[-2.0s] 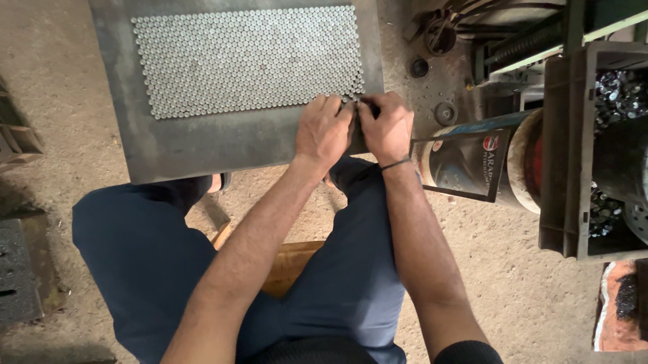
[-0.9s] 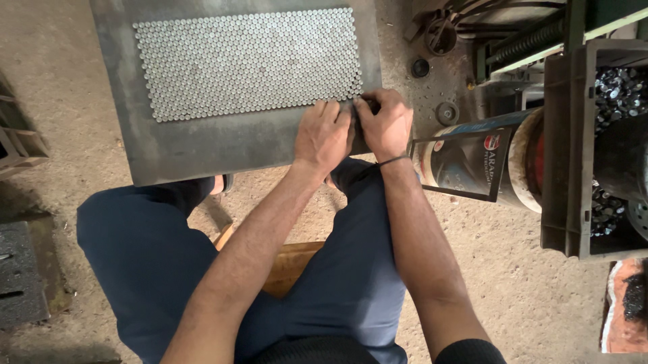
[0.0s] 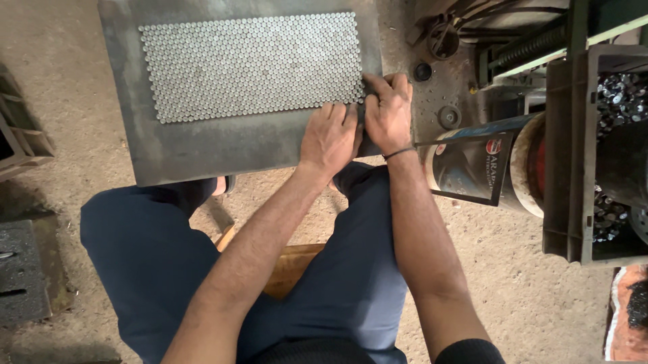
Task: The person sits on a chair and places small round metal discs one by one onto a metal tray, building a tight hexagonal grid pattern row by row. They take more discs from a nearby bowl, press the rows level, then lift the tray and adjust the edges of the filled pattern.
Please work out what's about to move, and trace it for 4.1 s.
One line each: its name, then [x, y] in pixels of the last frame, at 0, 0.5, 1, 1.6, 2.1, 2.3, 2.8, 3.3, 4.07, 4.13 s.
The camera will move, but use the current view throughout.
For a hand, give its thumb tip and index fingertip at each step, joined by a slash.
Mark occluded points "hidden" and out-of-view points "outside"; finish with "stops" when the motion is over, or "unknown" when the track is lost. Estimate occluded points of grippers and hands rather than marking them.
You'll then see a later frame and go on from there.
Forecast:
left hand: [358, 129]/[353, 109] [359, 130]/[352, 111] [359, 129]/[353, 110] [361, 128]/[354, 108] [363, 130]/[359, 110] [363, 130]/[358, 108] [364, 131]/[358, 106] [363, 131]/[358, 106] [346, 129]/[336, 110] [346, 129]/[336, 109]
right hand: [375, 97]/[367, 75] [377, 96]/[369, 84] [376, 100]/[370, 89] [368, 99]/[370, 90] [371, 109]/[374, 98] stops

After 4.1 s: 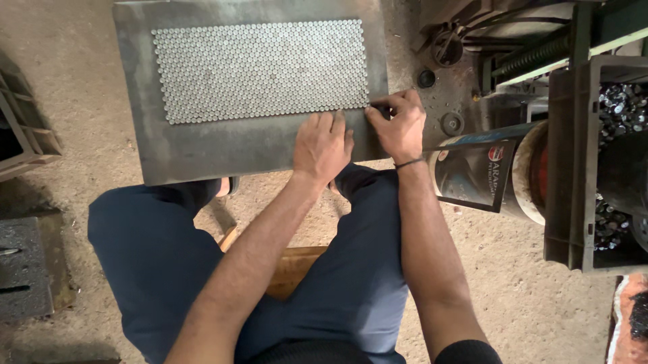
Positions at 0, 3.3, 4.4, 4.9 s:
left hand: [350, 133]/[341, 113] [98, 71]/[104, 78] [101, 71]/[113, 79] [110, 67]/[123, 79]

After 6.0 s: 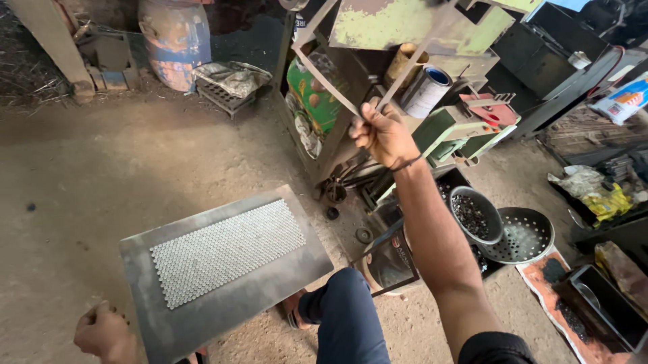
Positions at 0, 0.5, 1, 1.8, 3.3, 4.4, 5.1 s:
rectangular metal frame: [377, 35] [360, 82] [259, 199] [247, 245] [230, 249] stops
left hand: [105, 299]/[113, 301] [91, 300]/[87, 304] [41, 261]/[26, 263] [114, 273]/[117, 294] [145, 271]/[144, 279] [150, 265]/[143, 265] [151, 264]/[145, 266]
right hand: [369, 105]/[367, 113] [376, 180]/[378, 182] [359, 226]/[352, 226] [343, 191]/[339, 192] [303, 205]/[299, 198] stops

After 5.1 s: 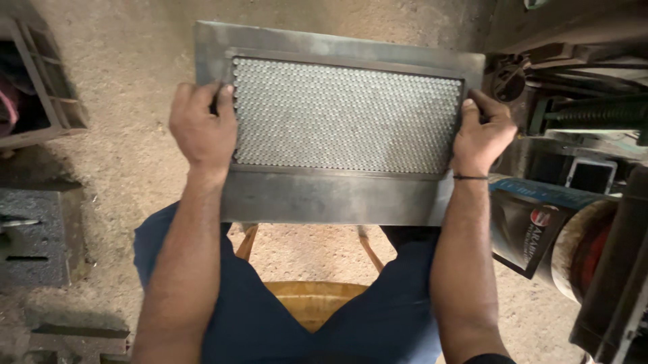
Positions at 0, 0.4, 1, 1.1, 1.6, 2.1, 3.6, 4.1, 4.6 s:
left hand: [228, 88]/[220, 85] [228, 89]/[218, 88] [226, 90]/[219, 84] [226, 90]/[219, 84] [214, 89]/[210, 87] [180, 76]/[178, 81] [169, 75]/[171, 79] [159, 78]/[161, 86] [356, 165]/[362, 182]
right hand: [469, 103]/[476, 94] [472, 102]/[478, 93] [470, 105]/[475, 93] [469, 105]/[474, 93] [494, 103]/[497, 90] outside outside outside [441, 182]/[433, 176]

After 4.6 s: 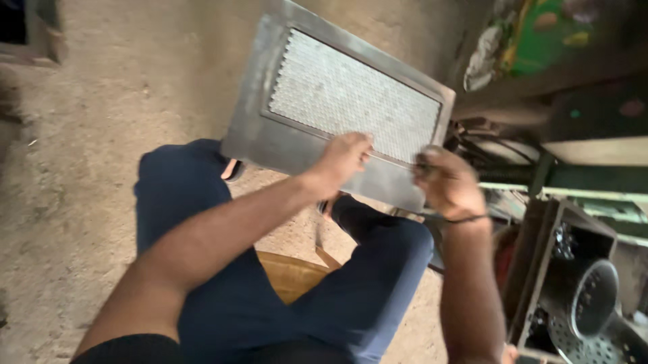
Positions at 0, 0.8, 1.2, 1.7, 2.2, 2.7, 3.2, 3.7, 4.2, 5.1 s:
handful of small metal discs: [420, 167] [321, 87] [267, 41] [262, 36] hidden hidden hidden [269, 32] [279, 36] [272, 32]
left hand: [370, 135]/[370, 151] [315, 78]/[326, 77] [256, 16]/[262, 18] [250, 8]/[260, 11] [256, 13]/[262, 13] [266, 16]/[272, 18] [273, 25]/[281, 21] [255, 13]/[266, 12] [271, 29]/[286, 19] [257, 14]/[267, 12]
right hand: [432, 156]/[425, 153] [329, 75]/[330, 65] [313, 31]/[313, 27] [300, 33]/[293, 27] [301, 33]/[285, 30] [301, 17]/[292, 9] [290, 24]/[291, 21] [298, 36]/[287, 33] [273, 31]/[268, 20] [290, 50]/[284, 42]

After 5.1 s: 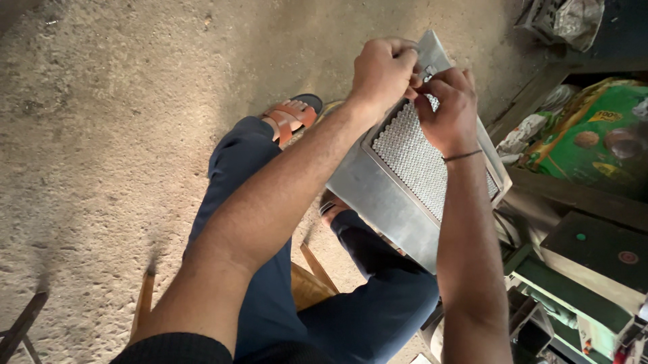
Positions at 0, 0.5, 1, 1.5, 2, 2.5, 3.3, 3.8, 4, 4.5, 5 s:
left hand: [413, 50]/[420, 51] [424, 66]/[431, 78] [410, 52]/[417, 46] [411, 55]/[419, 49] [419, 63]/[423, 75] [413, 44]/[417, 46] [408, 46]/[418, 50] [416, 50]/[424, 58] [422, 57]/[428, 72] [416, 43]/[420, 46] [413, 46]/[424, 51]
right hand: [419, 97]/[421, 89] [432, 76]/[433, 66] [417, 100]/[416, 93] [421, 103]/[417, 95] [424, 83]/[426, 72] [408, 105]/[407, 96] [416, 114]/[406, 105] [428, 98]/[426, 88] [422, 87]/[427, 75] [403, 105]/[404, 98] [418, 112]/[415, 101]

